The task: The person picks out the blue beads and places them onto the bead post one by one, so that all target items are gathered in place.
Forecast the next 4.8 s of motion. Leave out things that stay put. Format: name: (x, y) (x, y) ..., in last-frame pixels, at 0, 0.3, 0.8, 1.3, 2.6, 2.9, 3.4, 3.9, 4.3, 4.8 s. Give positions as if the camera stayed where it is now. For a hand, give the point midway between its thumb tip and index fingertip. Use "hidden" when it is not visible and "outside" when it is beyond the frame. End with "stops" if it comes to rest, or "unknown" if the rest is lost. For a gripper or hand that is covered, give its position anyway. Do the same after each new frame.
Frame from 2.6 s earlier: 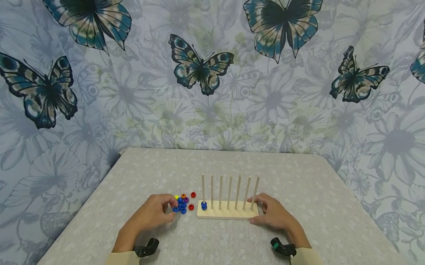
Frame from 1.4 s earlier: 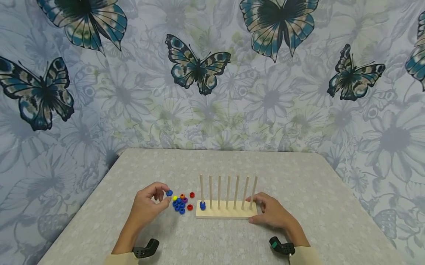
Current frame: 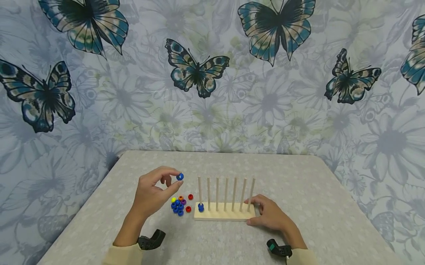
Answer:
blue bead: (180, 177) (183, 166) (188, 168) (195, 172) (200, 176) (199, 176) (199, 177) (200, 178) (200, 180) (201, 203)
left hand: (175, 179) (180, 169) (184, 170) (191, 174) (196, 178) stops

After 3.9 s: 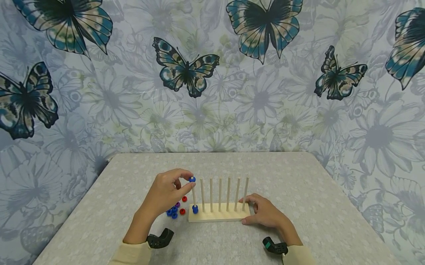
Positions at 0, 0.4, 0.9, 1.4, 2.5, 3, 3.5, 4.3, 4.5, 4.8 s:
blue bead: (193, 180) (193, 182) (195, 205) stops
left hand: (189, 182) (190, 183) (190, 182) (189, 179) (169, 188) (166, 193) (161, 194) (162, 205) stops

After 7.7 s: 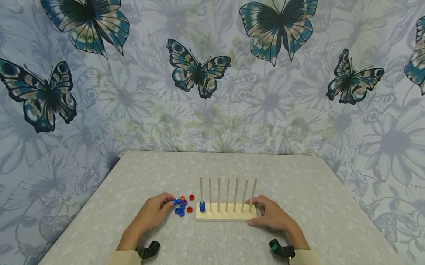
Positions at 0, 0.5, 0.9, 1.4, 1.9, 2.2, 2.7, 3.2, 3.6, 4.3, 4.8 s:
blue bead: (175, 202) (177, 205) (176, 205) (178, 205) (178, 205) (178, 205) (175, 201) (170, 198) (169, 195) (165, 190) (163, 187)
left hand: (169, 201) (169, 203) (170, 202) (171, 204) (172, 204) (172, 204) (170, 202) (166, 199) (165, 196) (162, 191) (160, 187)

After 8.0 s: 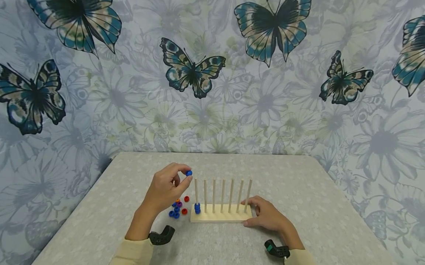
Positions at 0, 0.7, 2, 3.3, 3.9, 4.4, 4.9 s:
blue bead: (189, 173) (193, 173) (196, 176) (197, 179) (196, 180) (197, 192) (197, 202)
left hand: (186, 175) (189, 175) (192, 179) (193, 183) (193, 183) (193, 182) (191, 179)

